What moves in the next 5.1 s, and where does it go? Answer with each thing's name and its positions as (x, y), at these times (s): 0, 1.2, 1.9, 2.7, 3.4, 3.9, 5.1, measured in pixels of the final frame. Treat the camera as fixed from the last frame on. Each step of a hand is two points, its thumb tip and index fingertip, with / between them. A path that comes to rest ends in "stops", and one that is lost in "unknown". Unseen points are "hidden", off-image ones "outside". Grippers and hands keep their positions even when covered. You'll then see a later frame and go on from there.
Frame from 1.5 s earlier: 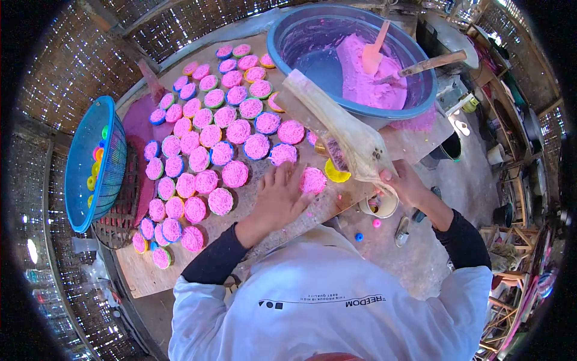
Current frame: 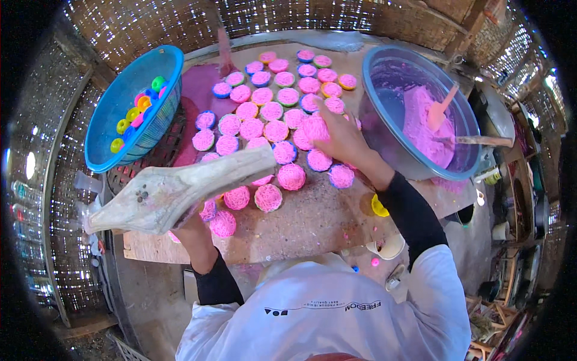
wooden press plunger with white piston: (167, 191) (195, 150) (360, 156) (348, 200) (344, 194) (345, 196) (382, 179)
wooden press body with brass barrel: (185, 215) (207, 180) (333, 194) (328, 210) (319, 197) (320, 200) (363, 183)
mold filled with pink dough: (315, 129) hidden hidden (290, 130) stops
yellow plastic mold: (380, 206) (330, 221) (330, 216) stops
left hand: (182, 194)/(165, 184) (223, 161)/(207, 147) (276, 127)/(309, 88) (272, 133)/(280, 156) (270, 130)/(276, 152) (271, 131)/(278, 152) (322, 211)/(330, 201)
right hand: (315, 145)/(318, 102) (326, 233)/(328, 204) (414, 240)/(390, 232) (376, 210)/(380, 239) (372, 209)/(387, 232) (375, 214)/(386, 230) (402, 213)/(388, 224)

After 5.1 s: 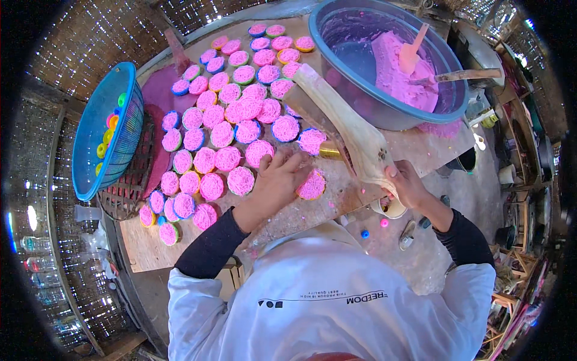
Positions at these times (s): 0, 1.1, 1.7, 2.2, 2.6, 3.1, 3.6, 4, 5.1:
wooden press plunger with white piston: (356, 135) (179, 192) (182, 183) (182, 182) (185, 184) stops
wooden press body with brass barrel: (335, 144) (122, 224) (131, 211) (131, 210) (131, 212) (131, 217) stops
left hand: (300, 183)/(306, 170) (187, 191)/(171, 180) (202, 188)/(180, 176) (204, 187)/(183, 174) (207, 190)/(185, 177) (205, 193)/(180, 179) stops
right hand: (385, 169)/(376, 184) (326, 171)/(315, 168) (327, 162)/(325, 157) (328, 180)/(323, 173) (323, 171)/(325, 167) (313, 171)/(320, 172) (305, 168)/(305, 169) (315, 167)/(312, 163) (321, 182)/(318, 178)

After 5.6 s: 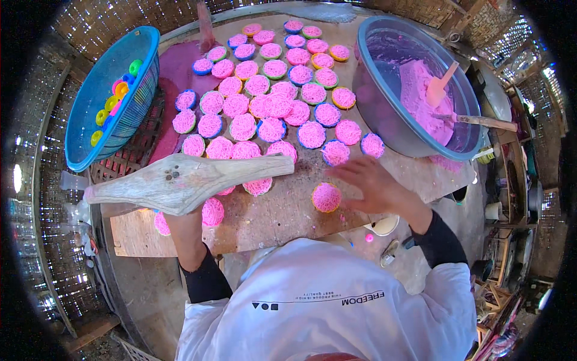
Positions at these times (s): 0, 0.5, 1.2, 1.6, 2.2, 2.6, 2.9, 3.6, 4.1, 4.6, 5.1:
wooden press plunger with white piston: (183, 181) (169, 182) (160, 214) (208, 211) (351, 257) (494, 122) outside (372, 36) (374, 42) (376, 41) (384, 26)
wooden press body with brass barrel: (124, 208) (114, 216) (117, 251) (146, 215) (276, 184) (300, 174) (188, 60) (362, 90) (379, 97) (374, 83) (381, 58)
yellow plastic mold: (326, 198) (326, 201) (273, 71) stops
wooden spatula: (478, 120) (478, 120) (478, 120) (478, 120) (478, 120) (478, 120) (478, 120) (453, 86) (448, 99) (443, 114) (458, 131)
left hand: (205, 187)/(183, 169) (190, 186)/(166, 170) (180, 208)/(162, 197) (254, 203)/(245, 182) (271, 209)/(280, 182) (306, 210)/(326, 170) (303, 90)/(295, 61) (388, 96)/(367, 76) (389, 96)/(368, 78) (395, 90)/(375, 72) (399, 65)/(383, 44)
right hand: (344, 203)/(330, 174) (332, 211)/(318, 172) (272, 78)/(275, 46) (280, 175)/(281, 155) (329, 260)/(344, 248) (547, 138)/(545, 144) (447, 106)/(455, 94) (431, 94)/(432, 95) (417, 100)/(418, 101) (426, 130)/(425, 127) (465, 134)/(464, 137)

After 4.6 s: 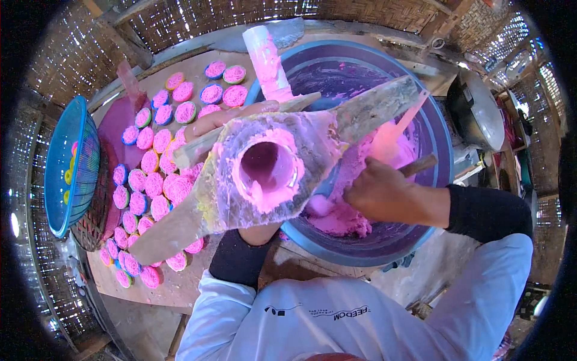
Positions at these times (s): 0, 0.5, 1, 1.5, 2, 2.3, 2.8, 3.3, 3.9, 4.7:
wooden press plunger with white piston: (275, 99) (266, 80) (345, 81) (351, 70) (324, 47) (310, 50) (264, 259) (202, 275) (207, 295) (211, 303)
wooden press body with brass barrel: (267, 169) (266, 136) (330, 141) (353, 131) (335, 124) (327, 102) (104, 300) (87, 308) (137, 296) (161, 308)
wooden spatula: (392, 176) (398, 212) (428, 228) (447, 272) (451, 242) (415, 259) (443, 203) (433, 224) stops
left hand: (295, 176)/(273, 147) (295, 144)/(279, 108) (374, 159)/(359, 133) (389, 163)/(390, 138) (287, 101)/(343, 73) (356, 104)/(339, 74) (114, 320)/(99, 298) (100, 314)/(86, 294) (163, 318)/(139, 298) (182, 326)/(166, 307)
right hand: (362, 201)/(363, 196) (410, 219)/(413, 217) (434, 236)/(424, 246) (417, 240)/(425, 225) (443, 238)/(444, 232) (404, 248)/(408, 245) (403, 187)/(406, 185) (212, 295)/(185, 285) outside/(166, 316) (189, 358)/(163, 332)

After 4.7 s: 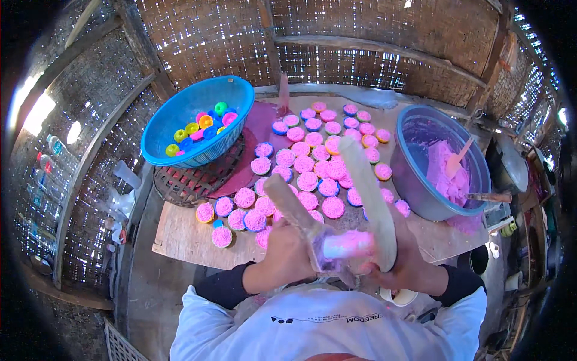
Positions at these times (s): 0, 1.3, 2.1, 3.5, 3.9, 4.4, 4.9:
wooden press plunger with white piston: (374, 230) (152, 229) (170, 222) stops
wooden press body with brass barrel: (314, 242) (160, 248) (168, 241) (160, 236) stops
yellow plastic mold: (172, 151) (172, 151) (172, 151) (172, 151) (175, 157) (180, 163) (161, 107)
pink plastic mold: (180, 153) (180, 153) (180, 153) (180, 153) (180, 153) (182, 158) (175, 116)
pink plastic mold: (197, 135) (197, 135) (197, 135) hidden (202, 143) (191, 162) (192, 119)
blue plastic mold: hidden (181, 144) (181, 144) (192, 151) (197, 138) (189, 159) (190, 114)
yellow plastic mold: (180, 136) (180, 136) (180, 136) hidden (189, 132) (187, 155) (189, 110)
blue plastic mold: hidden hidden hidden hidden hidden (188, 153) (195, 107)
left hand: (330, 263)/(330, 233) (168, 254)/(169, 253) (174, 256)/(161, 241) (161, 154)/(154, 140) (175, 157)/(176, 142) (177, 169)/(178, 158) (161, 113)/(165, 106)
right hand: (359, 272)/(375, 211) (253, 204)/(245, 177) (194, 127)/(194, 117) (197, 158)/(185, 150) (201, 145)/(192, 132) (190, 166)/(185, 149) (191, 130)/(189, 106)

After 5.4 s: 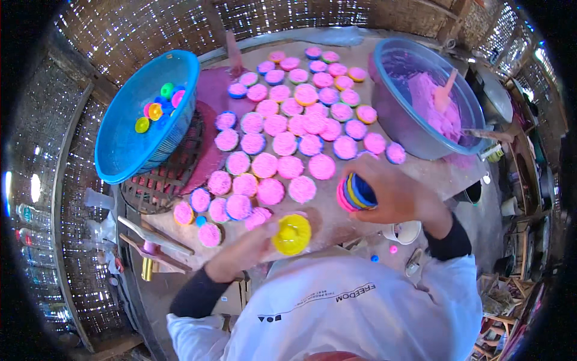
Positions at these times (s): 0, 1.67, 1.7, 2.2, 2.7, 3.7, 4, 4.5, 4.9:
wooden press plunger with white piston: (154, 236) (154, 236) (154, 236) (154, 236) (154, 236) (155, 238) (145, 258) (281, 218) (391, 181)
wooden press body with brass barrel: (151, 255) (151, 255) (151, 255) (151, 255) (151, 255) (151, 257) (142, 278) (264, 260) (360, 214)
yellow plastic mold: (291, 234) (342, 218) stops
pink plastic mold: (343, 197) (367, 202) (367, 202) (367, 202) (367, 202) (367, 202) (367, 202) (367, 202) hidden
pink plastic mold: (347, 195) (387, 190) (387, 190) (387, 190) (387, 190) (387, 190) (387, 190) (387, 190) hidden
blue plastic mold: (352, 193) (408, 177) (407, 178) (412, 191) (412, 191) (412, 191) (412, 191) (412, 191) hidden
yellow plastic mold: (356, 191) (405, 178) (404, 178) (414, 168) (419, 168) stops
blue plastic mold: (363, 190) (411, 178) (410, 179) (421, 169) (403, 167) (342, 199) stops
left hand: (278, 222)/(299, 214) (352, 227)/(349, 200) (353, 227)/(350, 200) (355, 231)/(350, 204) (351, 231)/(345, 223) (158, 261)/(149, 256) (152, 276)/(142, 267) (280, 231)/(242, 196) (226, 177)/(292, 91)
right hand: (357, 212)/(346, 173) (404, 193)/(409, 167) (403, 194)/(408, 168) (408, 181)/(419, 158) (389, 184)/(397, 151) (337, 162)/(343, 147) (370, 186)/(374, 174) (359, 294)/(323, 263) (441, 226)/(406, 223)

